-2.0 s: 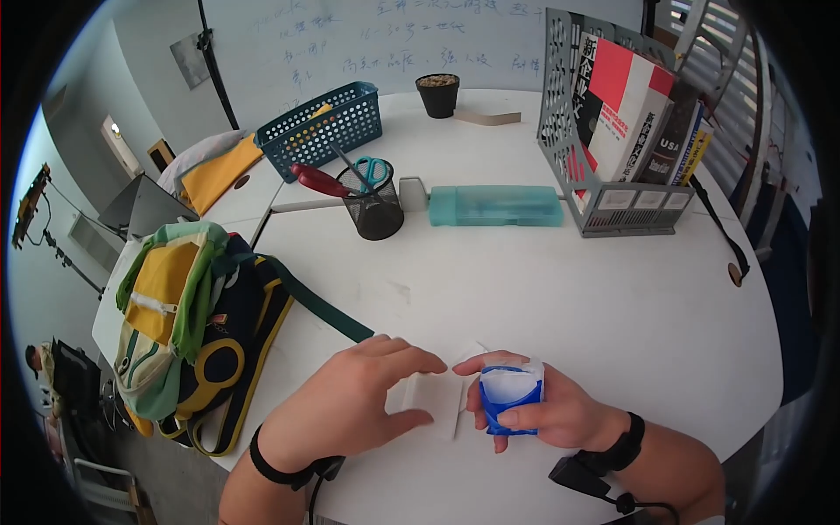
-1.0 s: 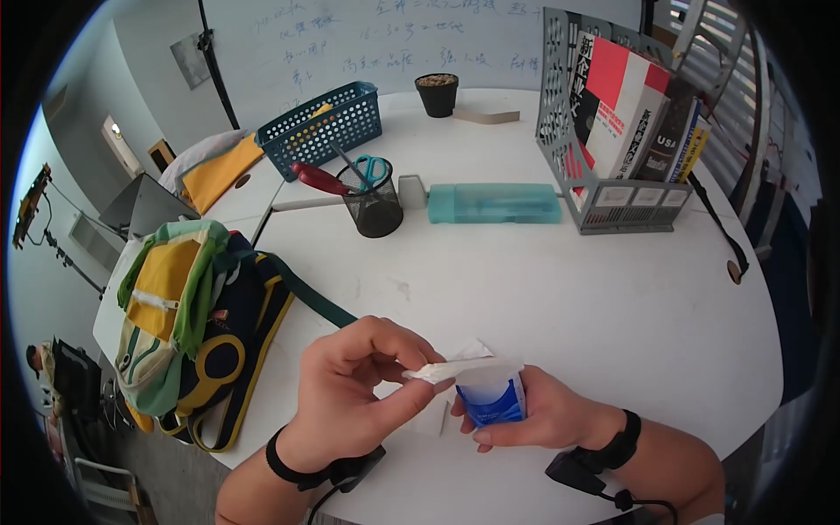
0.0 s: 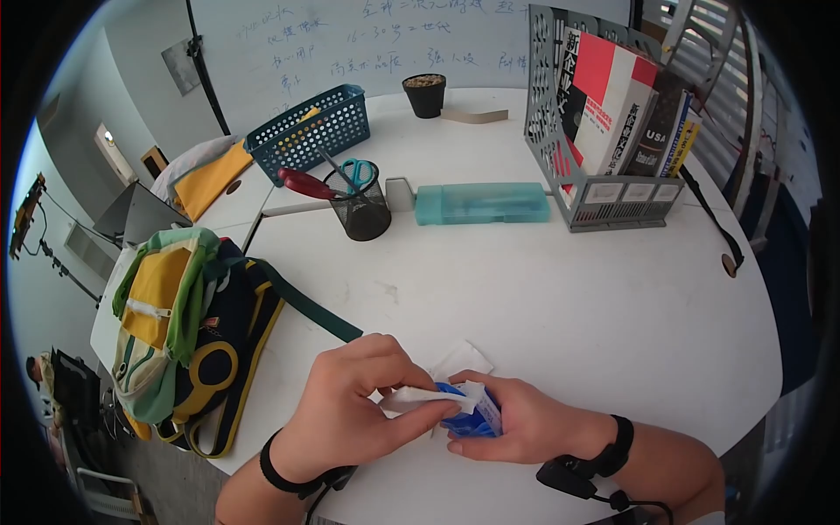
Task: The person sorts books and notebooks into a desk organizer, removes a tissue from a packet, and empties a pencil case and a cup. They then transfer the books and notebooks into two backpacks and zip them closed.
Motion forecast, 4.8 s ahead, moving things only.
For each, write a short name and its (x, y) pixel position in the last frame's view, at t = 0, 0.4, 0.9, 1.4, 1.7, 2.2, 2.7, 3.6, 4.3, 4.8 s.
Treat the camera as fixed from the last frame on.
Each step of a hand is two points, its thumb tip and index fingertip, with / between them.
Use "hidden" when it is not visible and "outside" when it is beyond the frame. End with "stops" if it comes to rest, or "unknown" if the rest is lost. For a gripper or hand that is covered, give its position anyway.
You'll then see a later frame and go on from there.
blue tissue packet: (471, 412) (469, 414) (471, 407) (473, 409) (477, 410) (479, 416) (477, 402) (481, 401) (497, 389) (488, 402)
folded white tissue: (427, 399) (428, 397) (439, 393) (459, 400) (474, 394) (470, 398) (474, 392) hidden hidden hidden
folded white tissue: (414, 423) (414, 423) (414, 423) (414, 423) (414, 423) (414, 423) (414, 423) hidden (404, 419) (431, 393)
left hand: (442, 410)/(427, 394) (446, 412)/(426, 392) (423, 403)/(414, 373) (445, 411)/(449, 397) (446, 422)/(472, 414) (446, 421)/(456, 384) (431, 400)/(427, 379) (434, 427)/(453, 405) (399, 433)/(395, 399) (418, 410)/(395, 383)
right hand: (452, 448)/(439, 401) (452, 453)/(441, 411) (453, 445)/(444, 403) (455, 453)/(442, 406) (455, 453)/(441, 412) (467, 409)/(442, 409) (462, 439)/(437, 392) (467, 425)/(440, 390) (495, 367)/(445, 352) (500, 347)/(440, 368)

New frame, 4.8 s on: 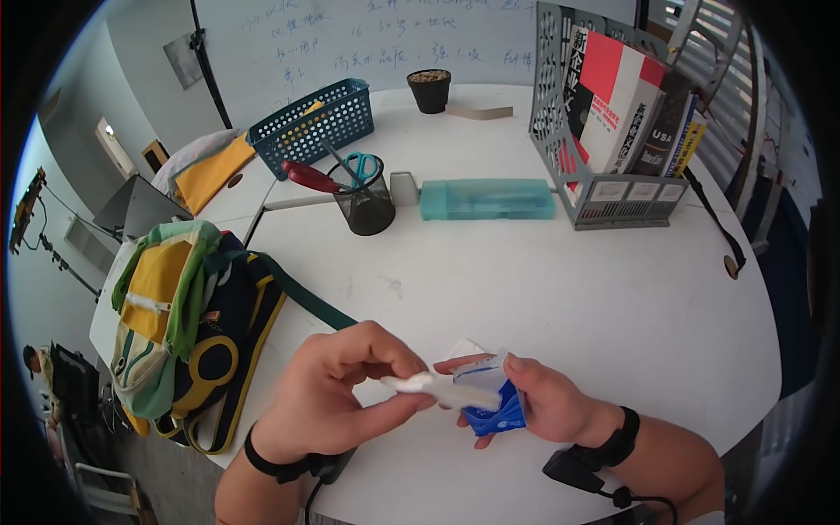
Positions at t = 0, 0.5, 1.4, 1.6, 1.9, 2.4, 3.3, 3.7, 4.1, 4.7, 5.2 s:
blue tissue packet: (493, 399) (483, 394) (475, 400) (477, 386) (476, 379) (474, 387) (473, 403) (480, 402) (481, 398) (483, 399) (520, 364)
folded white tissue: (440, 390) (441, 366) (416, 372) (420, 357) (429, 366) (421, 371) (426, 382) (438, 379) (455, 384) (480, 393) hidden
folded white tissue: (463, 350) (463, 350) (463, 350) (463, 350) (463, 350) (463, 350) (463, 350) (463, 350) (463, 350) (463, 350) (459, 394)
left hand: (424, 407)/(401, 380) (430, 384)/(403, 361) (442, 383)/(409, 361) (438, 374)/(397, 349) (429, 382)/(407, 371) (436, 381)/(430, 365) (440, 398)/(435, 380) (451, 406)/(442, 372) (450, 396)/(453, 386) (446, 402)/(469, 393) (443, 393)/(443, 369)
right hand: (507, 344)/(445, 365) (466, 431)/(444, 394) (458, 439)/(443, 385) (460, 419)/(445, 369) (465, 412)/(450, 350) (458, 419)/(445, 389) (462, 444)/(451, 399) (460, 444)/(447, 392) (457, 442)/(444, 389) (459, 443)/(447, 401) (522, 336)/(473, 340)

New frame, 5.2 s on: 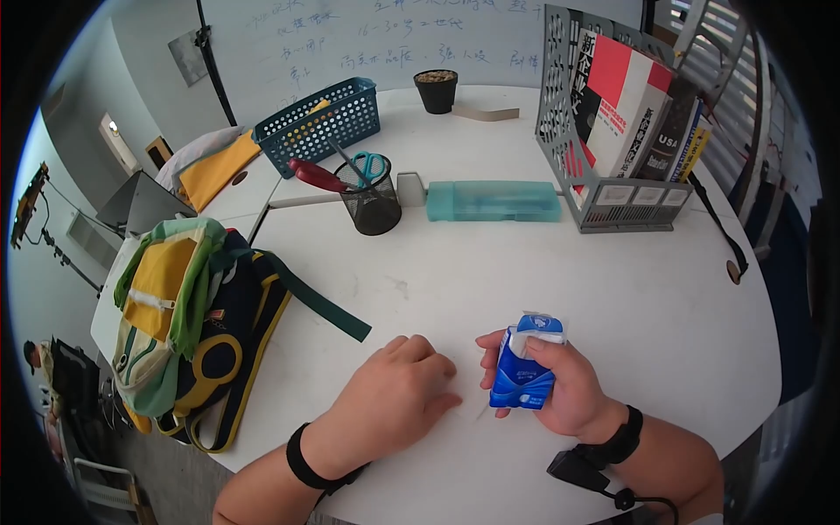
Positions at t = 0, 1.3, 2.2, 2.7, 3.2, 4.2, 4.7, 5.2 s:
blue tissue packet: (526, 366) (501, 393) (496, 391) (493, 389) (494, 395) (472, 423) (486, 394) (512, 387)
folded white tissue: (466, 395) (429, 415) stops
left hand: (449, 394)/(449, 370) (461, 411)/(457, 401) (453, 403)/(456, 398) (461, 392)/(448, 382) (461, 391)/(462, 376) (455, 443)/(469, 415) (460, 428)/(464, 415) (416, 438)/(431, 393)
right hand: (529, 338)/(480, 342) (479, 397)/(456, 389) (480, 392)/(472, 372) (483, 398)/(467, 363) (483, 395)/(474, 336) (480, 410)/(466, 326) (478, 437)/(442, 367) (491, 416)/(469, 378)

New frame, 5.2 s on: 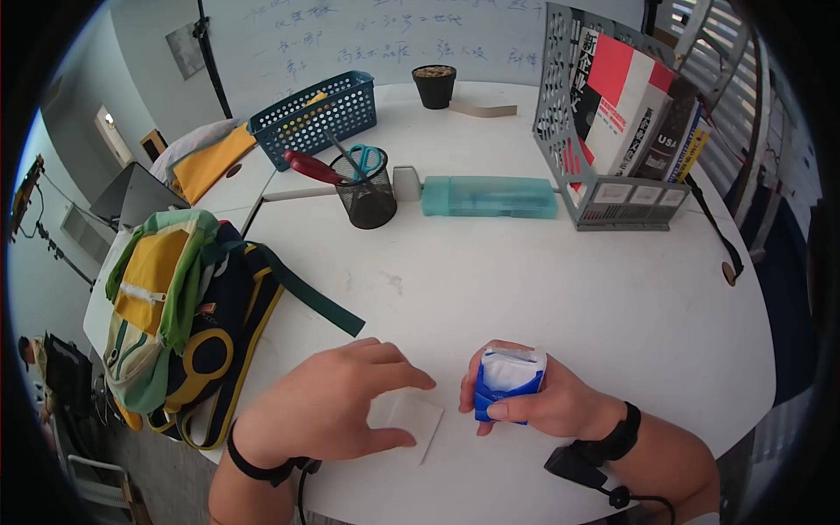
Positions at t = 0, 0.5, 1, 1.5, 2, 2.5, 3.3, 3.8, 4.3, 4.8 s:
blue tissue packet: (509, 385) (497, 390) (490, 399) (486, 402) (482, 402) (480, 414) (485, 409) (491, 427) stops
folded white tissue: (415, 427) (414, 435) (464, 384) (456, 389) (439, 388) (446, 406) (447, 398) (458, 397) stops
left hand: (411, 436)/(427, 390) (402, 446)/(410, 436) (447, 391)/(444, 353) (444, 401)/(442, 351) (441, 399)/(438, 376) (451, 425)/(457, 409) (439, 423)/(445, 356) (456, 426)/(454, 357) (451, 420)/(462, 363) (452, 427)/(481, 359)
right hand: (489, 414)/(465, 375) (480, 440)/(444, 363) (471, 438)/(446, 386) (465, 445)/(444, 392) (457, 441)/(441, 393) (453, 451)/(442, 400) (459, 440)/(442, 409) (486, 409)/(445, 418) (496, 432)/(449, 426) (507, 423)/(445, 416)

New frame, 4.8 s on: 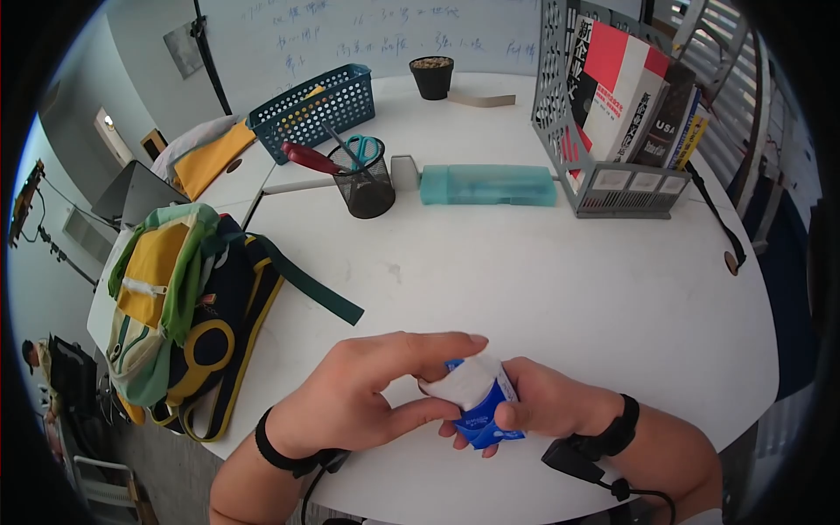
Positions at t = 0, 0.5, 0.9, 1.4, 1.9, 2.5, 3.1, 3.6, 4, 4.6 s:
blue tissue packet: (486, 411) (480, 395) (480, 395) (478, 399) (485, 400) (483, 402) (476, 381) (353, 344) (321, 323) (321, 323)
translucent teal pencil case: (488, 185) (488, 185) (488, 185) (488, 185) (488, 185) (488, 185) (488, 185) (488, 185) (488, 185) (508, 260)
left hand: (449, 413)/(476, 342) (443, 408)/(462, 325) (458, 393)/(461, 361) (444, 401)/(462, 391) (458, 411)/(475, 400) (452, 400)/(459, 384) (452, 404)/(452, 368) (345, 347)/(330, 318) (462, 238)/(447, 166) (476, 291)/(472, 241)
right hand: (503, 408)/(443, 403) (459, 431)/(444, 411) (454, 427)/(443, 406) (450, 433)/(445, 411) (453, 435)/(443, 409) (456, 398)/(435, 405) (464, 383)/(442, 369) (454, 421)/(431, 381) (456, 420)/(429, 411) (479, 428)/(467, 429)

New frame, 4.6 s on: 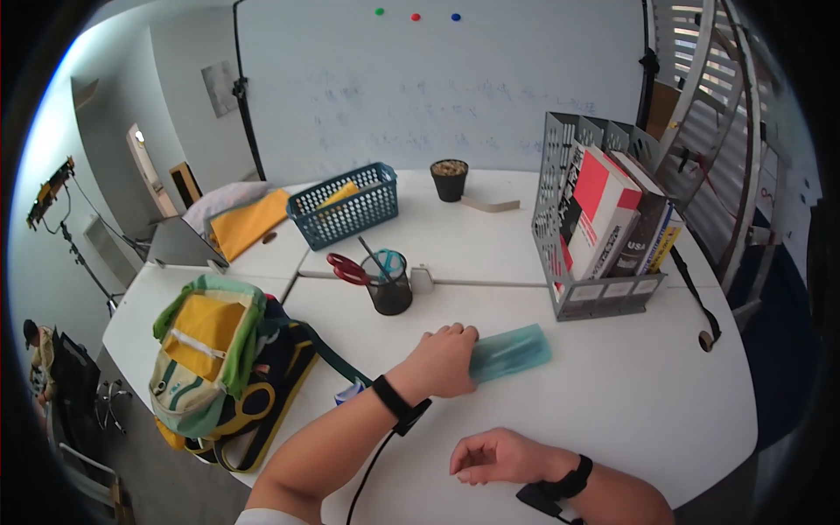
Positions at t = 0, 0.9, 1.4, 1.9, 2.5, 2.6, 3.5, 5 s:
translucent teal pencil case: (496, 357) (467, 443) (466, 446) (471, 447) (477, 434) (480, 428) (465, 412) (487, 496)
bunch of pens and pencils: hidden hidden hidden (494, 458) (487, 437) (479, 437) (470, 404) (470, 404)
left hand: (468, 381)/(469, 343) (466, 465)/(474, 424) (468, 470)/(475, 431) (463, 467)/(472, 428) (431, 446)/(453, 427) (439, 441)/(464, 412) (425, 407)/(437, 407) outside/(467, 516)
right hand: (459, 475)/(452, 476) (506, 468)/(509, 423) (504, 472)/(510, 424) (501, 473)/(505, 411) (514, 467)/(552, 369) (513, 466)/(550, 370) (526, 427)/(532, 398) (524, 460)/(523, 454)

